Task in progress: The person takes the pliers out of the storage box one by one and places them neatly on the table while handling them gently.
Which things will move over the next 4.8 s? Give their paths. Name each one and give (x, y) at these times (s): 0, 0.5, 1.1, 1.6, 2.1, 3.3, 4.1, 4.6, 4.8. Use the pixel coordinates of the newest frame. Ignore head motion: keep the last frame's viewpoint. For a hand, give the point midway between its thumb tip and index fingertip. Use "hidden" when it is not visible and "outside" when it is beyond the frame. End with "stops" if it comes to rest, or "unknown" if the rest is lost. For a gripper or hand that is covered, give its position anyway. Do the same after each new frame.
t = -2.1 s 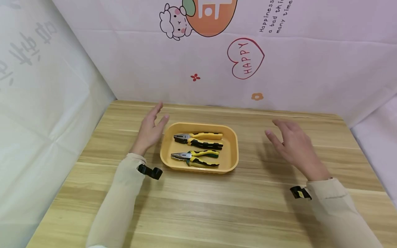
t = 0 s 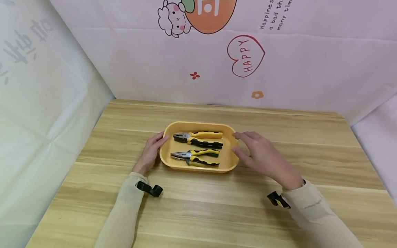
right hand: (236, 143) (231, 143) (223, 145) (213, 149) (209, 145) (204, 139) stops

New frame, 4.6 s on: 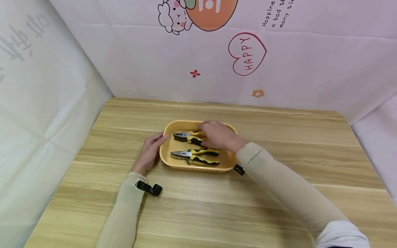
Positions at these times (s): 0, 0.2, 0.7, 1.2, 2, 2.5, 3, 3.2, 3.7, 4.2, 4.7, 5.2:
yellow and black combination pliers: (197, 137) (197, 137) (197, 137) (198, 137) (198, 137) (198, 137) (198, 137) (198, 137) (198, 137) (198, 134) (201, 133) (208, 135)
right hand: (204, 137) (204, 137) (203, 138) (203, 140) (202, 139) (203, 139) (202, 140) (201, 139) (202, 139) (204, 136) (207, 136) (215, 138)

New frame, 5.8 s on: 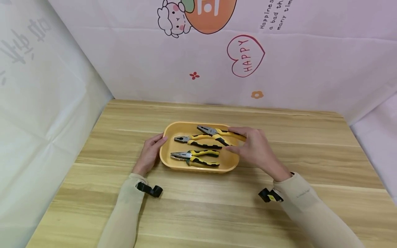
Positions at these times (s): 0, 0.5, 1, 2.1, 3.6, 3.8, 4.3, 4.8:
yellow and black combination pliers: (223, 136) (237, 138) (246, 136) (264, 139) (272, 142) stops
right hand: (230, 139) (241, 141) (252, 140) (267, 142) (275, 144) stops

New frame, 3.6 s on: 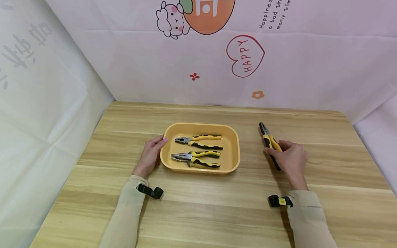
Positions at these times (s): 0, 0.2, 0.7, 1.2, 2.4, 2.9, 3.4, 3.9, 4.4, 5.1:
right hand: (276, 145) (278, 145) (279, 146) (278, 146) (276, 147) (277, 145) (278, 140) (272, 136) (262, 137) (248, 138)

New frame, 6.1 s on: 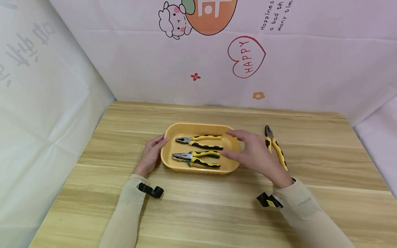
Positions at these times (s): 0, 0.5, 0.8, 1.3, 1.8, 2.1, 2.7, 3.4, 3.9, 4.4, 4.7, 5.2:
right hand: (228, 143) (219, 146) (214, 148) (209, 149) (206, 151) (204, 153) (203, 156) stops

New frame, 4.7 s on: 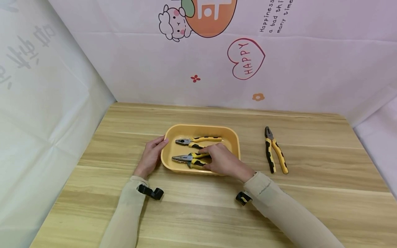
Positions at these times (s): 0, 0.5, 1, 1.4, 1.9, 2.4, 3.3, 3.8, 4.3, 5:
yellow and black needle-nose pliers: (198, 159) (198, 159) (198, 158) (199, 157) (201, 153) (204, 150) (213, 147) (218, 145) (223, 145) (233, 145)
right hand: (204, 160) (204, 159) (203, 159) (204, 157) (206, 155) (210, 152) (219, 149) (224, 149) (228, 148) (238, 147)

